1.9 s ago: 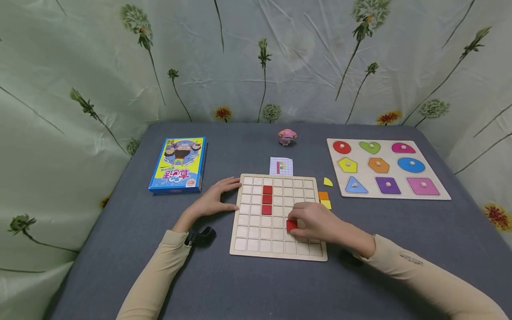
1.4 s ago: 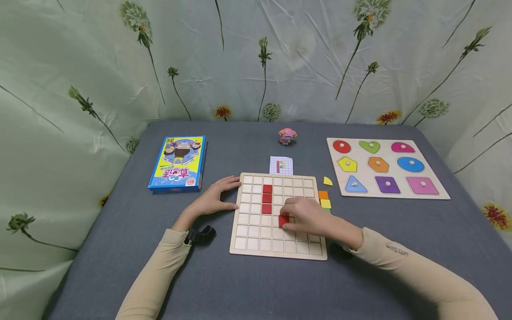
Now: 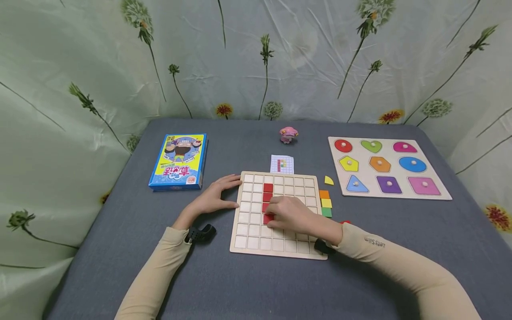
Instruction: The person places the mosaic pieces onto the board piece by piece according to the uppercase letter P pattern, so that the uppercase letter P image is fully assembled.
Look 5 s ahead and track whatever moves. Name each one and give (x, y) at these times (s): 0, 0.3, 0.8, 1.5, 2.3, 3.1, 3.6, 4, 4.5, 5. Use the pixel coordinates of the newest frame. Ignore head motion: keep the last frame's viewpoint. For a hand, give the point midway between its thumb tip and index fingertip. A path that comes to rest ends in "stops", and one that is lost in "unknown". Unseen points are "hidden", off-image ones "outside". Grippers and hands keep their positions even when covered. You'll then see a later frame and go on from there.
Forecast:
red square tile: (346, 223) (346, 223) (346, 223) (346, 223) (346, 223) (346, 223) (349, 226) (346, 224) (341, 220) (330, 218)
right hand: (265, 222) (262, 222) (267, 215) (295, 211) (321, 214) unknown

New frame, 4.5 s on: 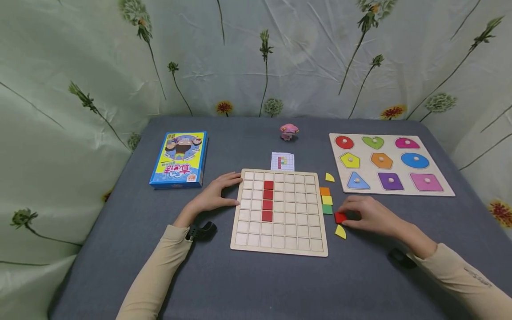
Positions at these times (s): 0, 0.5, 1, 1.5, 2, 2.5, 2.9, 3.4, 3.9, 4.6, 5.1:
red square tile: (341, 218) (330, 216) (319, 217) (310, 219) (298, 221) (291, 223) (284, 224) (278, 227) (272, 228) (267, 227) (266, 228)
right hand: (338, 222) (327, 220) (315, 221) (306, 222) (295, 225) (288, 226) (280, 228) (272, 231) (267, 232) (262, 230) (272, 218)

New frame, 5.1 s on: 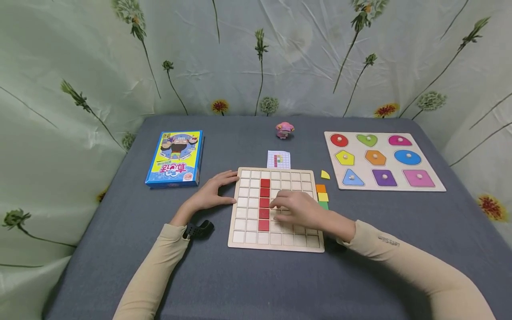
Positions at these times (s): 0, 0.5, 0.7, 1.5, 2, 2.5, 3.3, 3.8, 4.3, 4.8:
orange square tile: (321, 188) (321, 188) (321, 188) (321, 188) (321, 188) (321, 188) (321, 187) (320, 185) (314, 186) (307, 186)
right hand: (270, 215) (281, 206) (286, 204) (309, 193) (318, 190) (319, 189) (320, 189) (318, 188) (312, 187) (304, 187)

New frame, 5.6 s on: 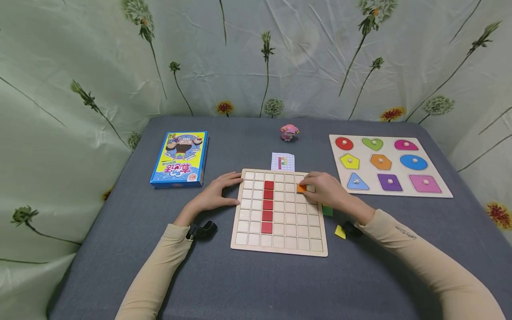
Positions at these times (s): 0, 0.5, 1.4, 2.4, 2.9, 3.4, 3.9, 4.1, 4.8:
orange square tile: (302, 188) (293, 187) (282, 187) stops
right hand: (299, 190) (291, 190) (280, 189) (277, 189) (288, 191) (299, 194) (311, 197) (315, 200) (323, 210)

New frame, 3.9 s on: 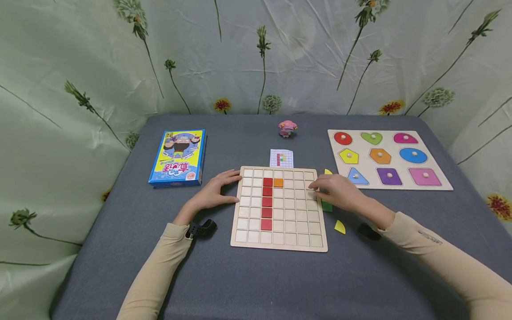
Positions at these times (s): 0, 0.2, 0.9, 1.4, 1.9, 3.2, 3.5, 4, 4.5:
green square tile: (327, 207) (327, 207) (327, 206) (327, 206) (328, 206) (317, 204) (310, 203) (302, 202) (293, 203)
right hand: (310, 194) (314, 197) (322, 206) (323, 208) (325, 209) (313, 205) (307, 205) (298, 205) (289, 205)

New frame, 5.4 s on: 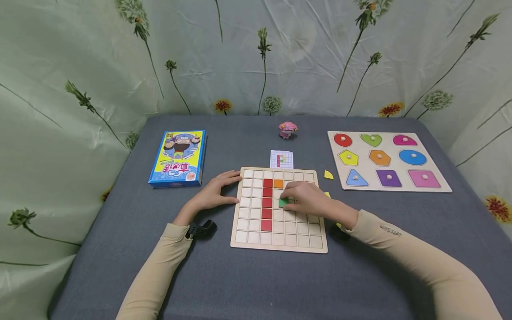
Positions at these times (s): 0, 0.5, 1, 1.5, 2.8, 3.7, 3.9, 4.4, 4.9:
right hand: (279, 206) (275, 207) (275, 203) (287, 197) (320, 179) stops

